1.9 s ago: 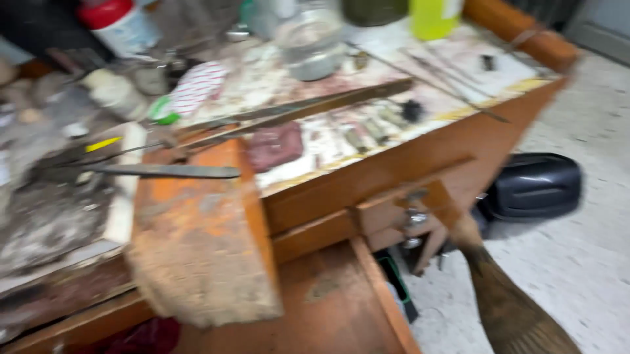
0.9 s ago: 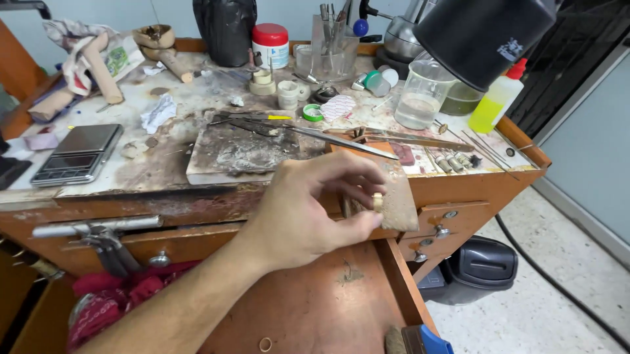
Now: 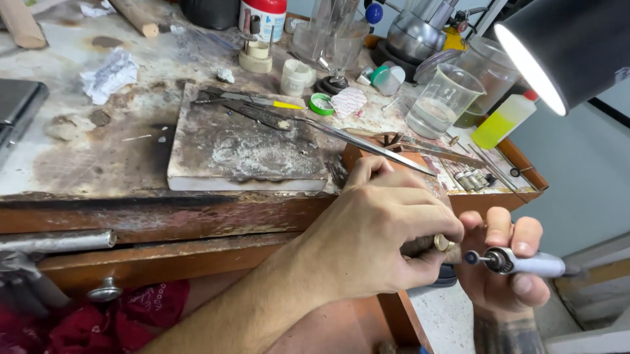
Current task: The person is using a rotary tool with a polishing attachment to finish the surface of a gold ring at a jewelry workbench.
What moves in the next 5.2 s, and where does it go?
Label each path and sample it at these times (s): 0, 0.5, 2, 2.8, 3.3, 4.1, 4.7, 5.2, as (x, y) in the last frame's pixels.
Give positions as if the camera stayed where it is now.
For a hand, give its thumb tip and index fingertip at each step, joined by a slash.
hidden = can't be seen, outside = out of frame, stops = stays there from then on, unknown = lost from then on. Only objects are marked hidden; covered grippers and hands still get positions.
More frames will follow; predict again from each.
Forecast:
silver rotary tool handpiece: (527, 264) (533, 258) (518, 254) (518, 251) (516, 251) (525, 250) (518, 249) (517, 248)
left hand: (441, 243)/(455, 241) (450, 253)/(458, 242) (439, 256)/(455, 240) stops
right hand: (519, 280)/(521, 257) (521, 273)/(520, 249) (500, 270)/(503, 243) (501, 268)/(501, 240) (499, 268)/(499, 240) (513, 267)/(512, 240) (504, 267)/(503, 240) (503, 267)/(501, 239)

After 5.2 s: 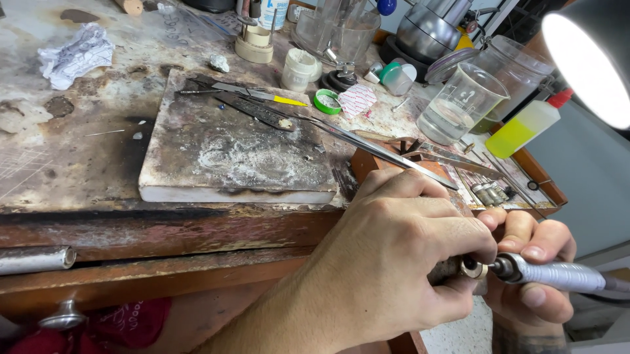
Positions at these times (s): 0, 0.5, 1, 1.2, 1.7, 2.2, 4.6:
gold ring: (474, 267) (476, 267) (473, 263) (476, 261) (472, 265) (473, 270) (477, 249)
silver rotary tool handpiece: (551, 272) (555, 273) (559, 271) (558, 272) (553, 271) outside hidden
left hand: (466, 277)/(483, 263) (470, 276)/(481, 262) (475, 276)/(479, 260) (470, 272)/(492, 250) (469, 273)/(490, 258) (463, 276)/(483, 267) (471, 259)/(484, 250)
right hand: (532, 292)/(532, 260) (532, 291)/(532, 259) (548, 288)/(547, 258) (547, 288)/(545, 258) (537, 293)/(538, 260) outside/(623, 260) outside

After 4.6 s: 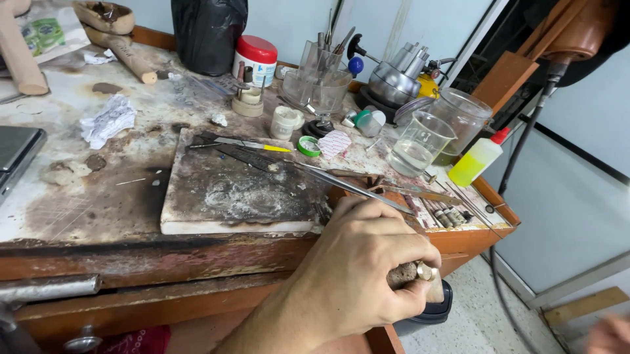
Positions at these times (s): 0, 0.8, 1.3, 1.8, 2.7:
left hand: (423, 280)/(430, 272) (424, 294)/(430, 270) (421, 294)/(430, 270) (426, 295)/(431, 272) (432, 294)/(432, 275)
right hand: (624, 326)/(623, 336) (484, 302)/(485, 279) (480, 299)/(481, 276) stops

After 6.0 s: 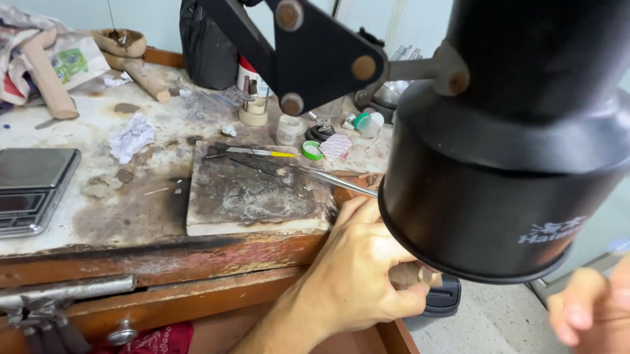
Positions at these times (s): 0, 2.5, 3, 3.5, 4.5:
gold ring: (430, 277) (417, 258) (421, 259) (426, 260) (426, 267)
black articulated desk lamp: (497, 162) (536, 212) hidden hidden (564, 212)
left hand: (423, 280)/(427, 273) (426, 273)/(424, 257) (412, 272)/(420, 252) (416, 274)/(430, 257) (418, 278)/(428, 256)
right hand: outside/(601, 291) (485, 304)/(500, 256) unknown

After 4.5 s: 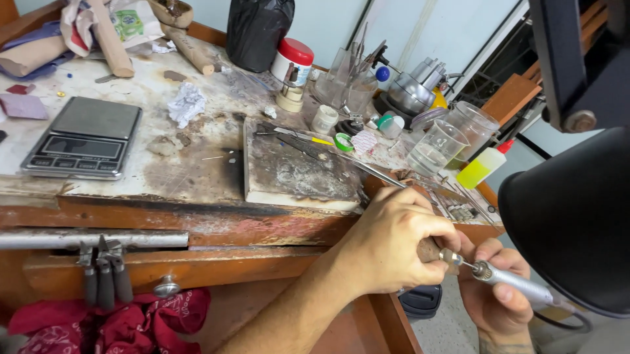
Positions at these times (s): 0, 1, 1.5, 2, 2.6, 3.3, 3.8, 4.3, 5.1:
gold ring: (450, 257) (447, 257) (444, 250) hidden hidden (447, 247) (443, 240) (447, 237) (449, 240)
silver rotary tool handpiece: (512, 283) (508, 274) hidden hidden outside outside (609, 300) (514, 260) (505, 256)
black articulated desk lamp: (576, 216) (576, 216) (577, 199) (590, 188) outside outside outside stops
left hand: (441, 265)/(453, 247) (441, 269)/(452, 252) (434, 259)/(449, 247) (437, 262)/(424, 245) (449, 261)/(441, 201) (441, 258)/(451, 240) (439, 249)/(449, 227) (442, 247)/(456, 231) (451, 251)/(459, 233)
right hand: (499, 291)/(494, 265) (520, 288)/(503, 267) outside/(623, 85) outside outside unknown

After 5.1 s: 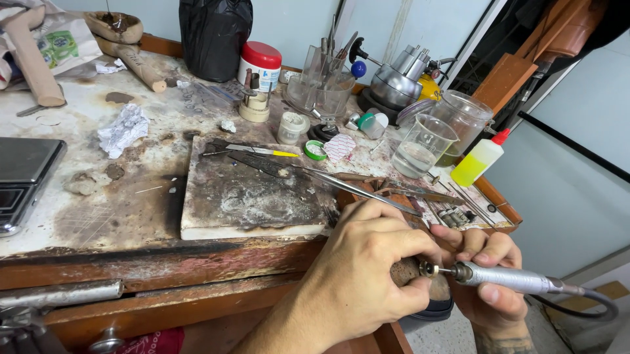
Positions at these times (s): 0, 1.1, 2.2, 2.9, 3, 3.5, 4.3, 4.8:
silver rotary tool handpiece: (504, 278) (498, 277) (496, 274) (497, 274) (492, 273) (491, 272) (494, 273) (514, 288)
right hand: (485, 291)/(482, 264) (476, 289)/(475, 262) (476, 288)/(473, 261) (475, 288)/(472, 261) (475, 288)/(472, 261) (474, 288)/(471, 261) (475, 287)/(472, 260) (501, 300)/(496, 273)

